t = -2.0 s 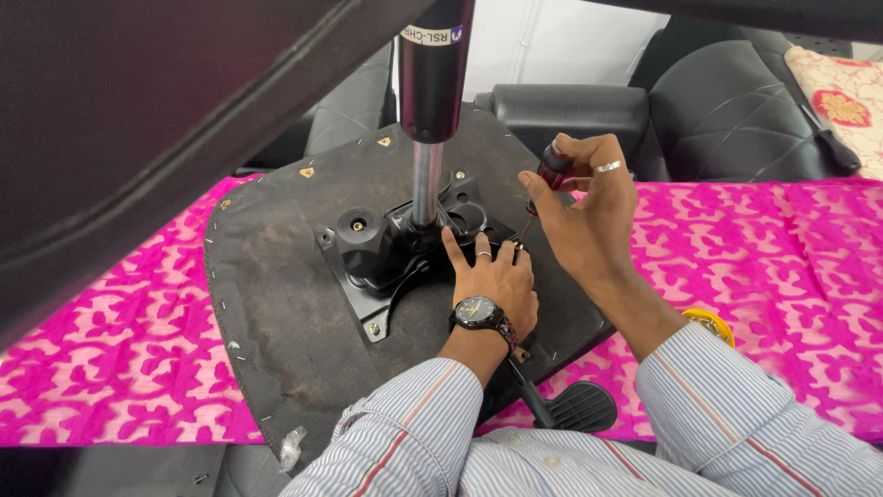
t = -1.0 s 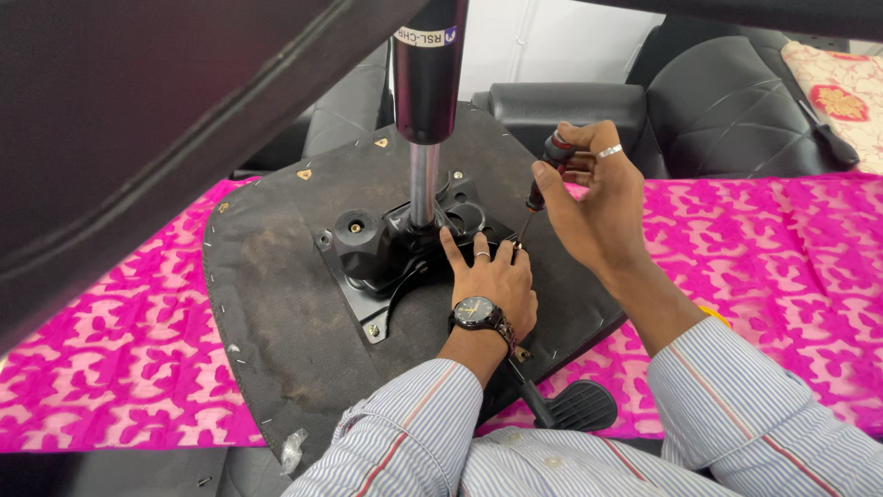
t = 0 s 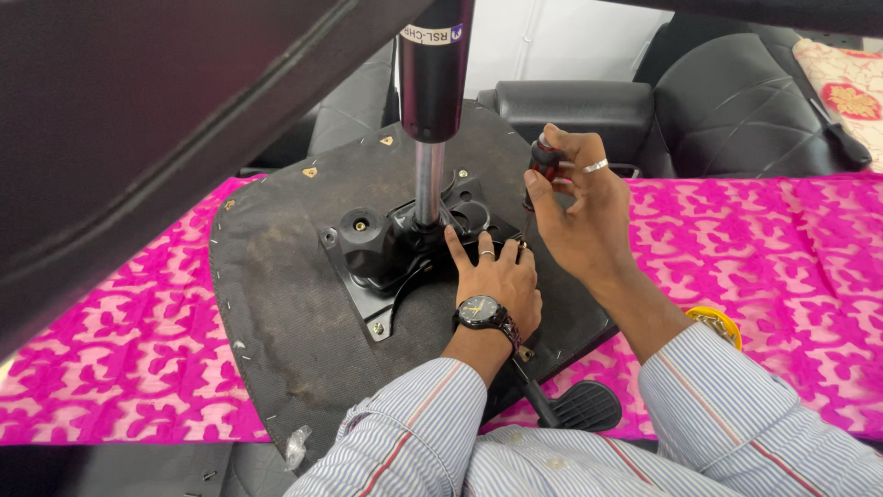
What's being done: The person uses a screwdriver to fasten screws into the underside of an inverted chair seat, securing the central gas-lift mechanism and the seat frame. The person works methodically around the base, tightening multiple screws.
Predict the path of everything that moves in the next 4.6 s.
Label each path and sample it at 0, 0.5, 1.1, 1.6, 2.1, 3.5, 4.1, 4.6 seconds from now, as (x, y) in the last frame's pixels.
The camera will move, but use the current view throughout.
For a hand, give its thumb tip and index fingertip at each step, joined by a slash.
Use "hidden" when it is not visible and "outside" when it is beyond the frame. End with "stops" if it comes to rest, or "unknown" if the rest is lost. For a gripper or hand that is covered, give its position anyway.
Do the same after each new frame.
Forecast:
red and black screwdriver: (537, 179) (539, 178) (546, 178) (546, 177) (542, 176) (525, 175) (556, 181) (556, 182)
right hand: (527, 172)/(546, 135) (532, 169)/(549, 131) (534, 166)/(560, 134) (530, 169)/(558, 135) (526, 168)/(555, 133) (504, 173)/(526, 135) (543, 176)/(570, 134) (543, 179)/(573, 137)

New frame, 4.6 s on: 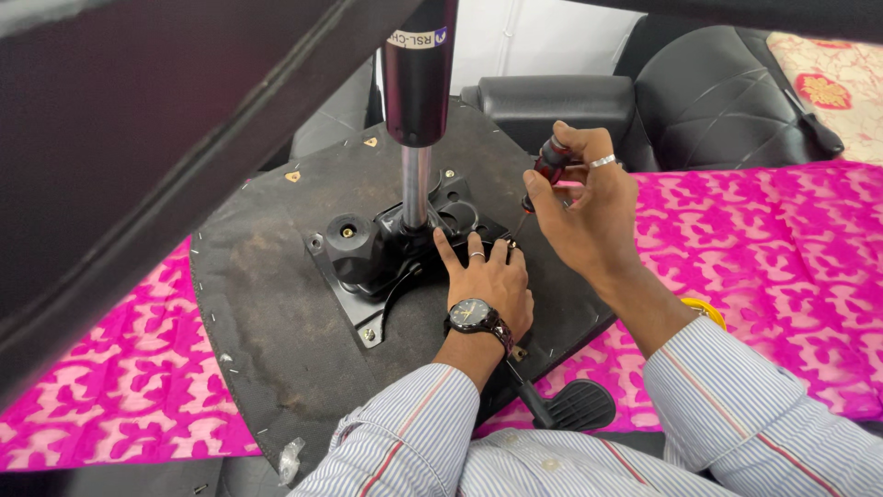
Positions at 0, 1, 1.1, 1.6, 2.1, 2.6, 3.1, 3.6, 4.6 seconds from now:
red and black screwdriver: (539, 179) (534, 173) (536, 173) (537, 173) (535, 169) (544, 171) (543, 172) (559, 168) (554, 225)
left hand: (522, 296)/(509, 255) (522, 297)/(509, 252) (521, 297)/(508, 253) (520, 296)/(507, 251) (520, 296)/(508, 254) (520, 293)/(508, 253) (520, 292)/(508, 251) (523, 292)/(511, 249) (504, 259)/(500, 264)
right hand: (527, 176)/(555, 133) (514, 165)/(548, 128) (518, 165)/(548, 129) (523, 163)/(550, 131) (520, 155)/(547, 125) (536, 159)/(570, 120) (539, 160)/(568, 122) (554, 147)/(587, 121) (589, 195)/(594, 194)

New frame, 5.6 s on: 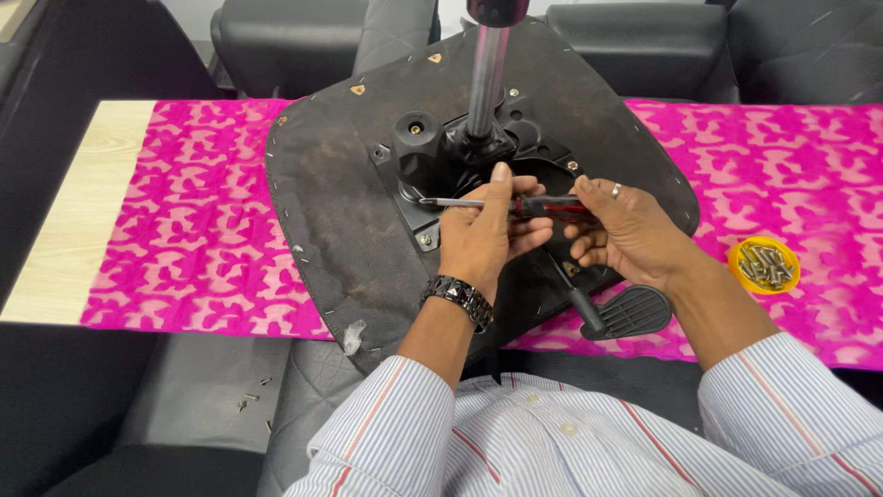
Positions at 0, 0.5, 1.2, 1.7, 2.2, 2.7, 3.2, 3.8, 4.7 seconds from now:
red and black screwdriver: (531, 207) (503, 256) (364, 200) (289, 260) (292, 305) (266, 338) (336, 381) (355, 399) (429, 276)
black chair seat with gas-lift column: (462, 179) (462, 179) (457, 187) (460, 182) (468, 167) (469, 161) (502, 174) (499, 181) (511, 184)
left hand: (501, 167)/(535, 186) (448, 170)/(488, 221) (373, 182)/(392, 233) (319, 264)/(300, 275) (331, 266)/(315, 301) (270, 262)/(260, 262) (378, 318)/(367, 335) (393, 333)/(374, 350) (464, 229)/(458, 245)
right hand: (587, 178)/(572, 204) (574, 202)/(561, 208) (449, 38)/(467, 51) outside/(485, 10) outside outside outside outside/(518, 24) (588, 228)/(588, 228)

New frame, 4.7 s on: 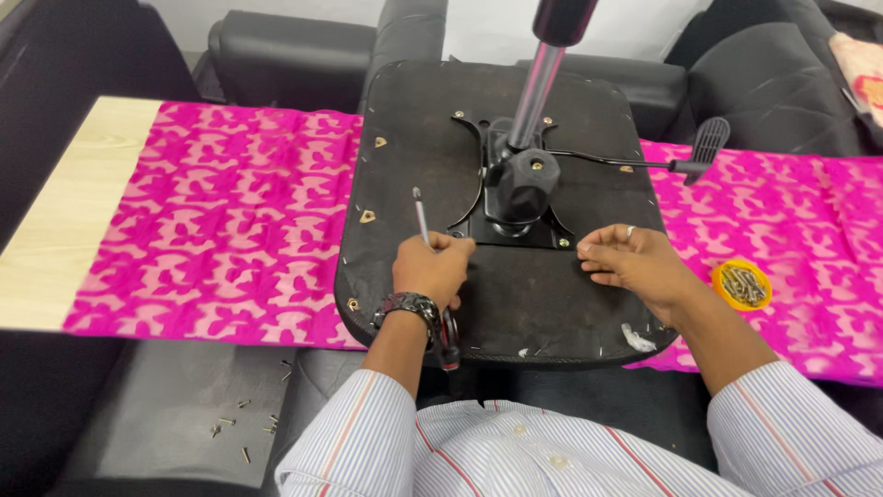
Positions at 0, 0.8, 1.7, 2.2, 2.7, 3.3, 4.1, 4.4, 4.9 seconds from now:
red and black screwdriver: (435, 283) (598, 252) (596, 248) (585, 245) (522, 234) (425, 240) (435, 250) (442, 246) (526, 238)
small metal screw: hidden hidden hidden hidden hidden (462, 236) hidden hidden (440, 300)
left hand: (471, 239)/(463, 254) (612, 268)/(602, 272) (607, 267)/(595, 276) (614, 257)/(601, 270) (567, 233)/(550, 234) (466, 236)/(458, 238) (476, 261)/(460, 247) (471, 261)/(455, 244) (444, 303)/(440, 287)
right hand: (584, 244)/(582, 245) (752, 286)/(759, 280) (745, 277)/(754, 265) (702, 210)/(702, 197) (566, 245)/(564, 229) (481, 242)/(469, 232) (463, 247)/(455, 241) (440, 261)/(436, 267) (522, 184)/(512, 203)

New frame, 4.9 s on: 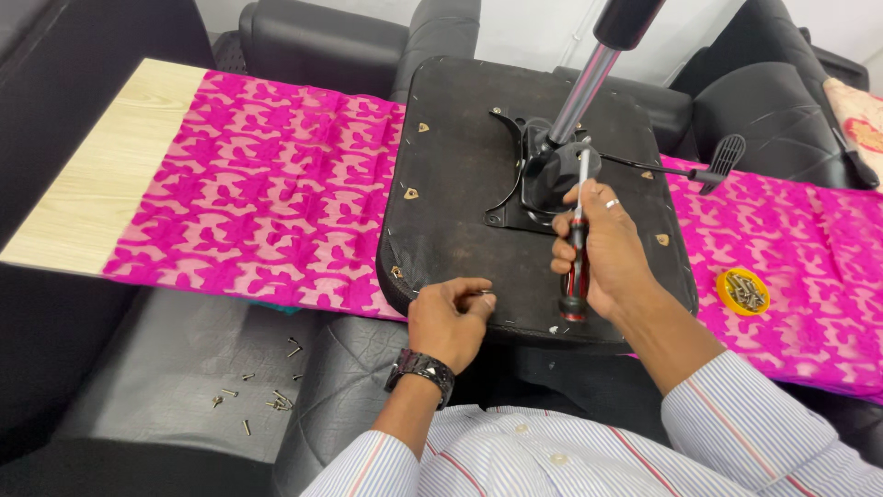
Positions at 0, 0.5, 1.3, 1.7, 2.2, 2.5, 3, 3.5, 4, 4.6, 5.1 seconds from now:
red and black screwdriver: (578, 242) (538, 292) (533, 270) (511, 241) (468, 214) (448, 212) (442, 213) (428, 207) (411, 205) stops
small metal screw: (486, 293) (383, 263) (404, 272) stops
left hand: (491, 296)/(485, 281) (389, 264)/(376, 254) (405, 273)/(400, 260) (405, 273)/(401, 262) (403, 277)/(376, 237) (404, 276)/(370, 235) (404, 277)/(372, 237) (404, 277)/(372, 236) (403, 278)/(368, 236) stops
right hand: (582, 190)/(568, 207) (528, 288)/(497, 271) (554, 281)/(529, 249) (522, 258)/(524, 219) (473, 196)/(492, 171) (441, 201)/(463, 175) (433, 200)/(457, 171) (418, 213)/(428, 143) (402, 221)/(418, 143) (401, 215)/(419, 139) (398, 211)/(414, 138)

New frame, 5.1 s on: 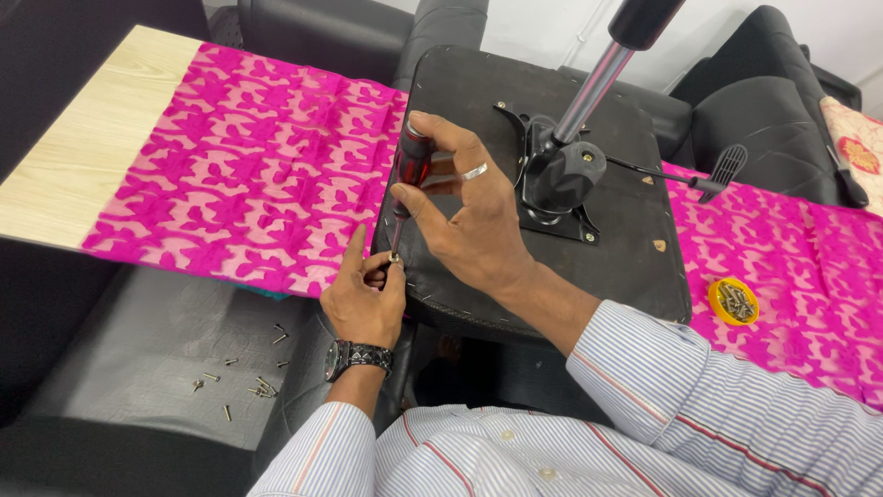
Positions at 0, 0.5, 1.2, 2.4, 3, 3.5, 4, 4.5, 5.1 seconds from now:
left hand: (396, 264)/(360, 223) (396, 265)/(360, 223) (398, 267)/(364, 224) (401, 266)/(375, 234) (400, 264)/(386, 246) stops
right hand: (396, 195)/(416, 120) (390, 189)/(417, 130) (388, 196)/(417, 142) (390, 190)/(416, 138) (391, 195)/(418, 143) (393, 195)/(414, 141) (396, 177)/(418, 125) (394, 185)/(423, 126) (407, 188)/(427, 130)

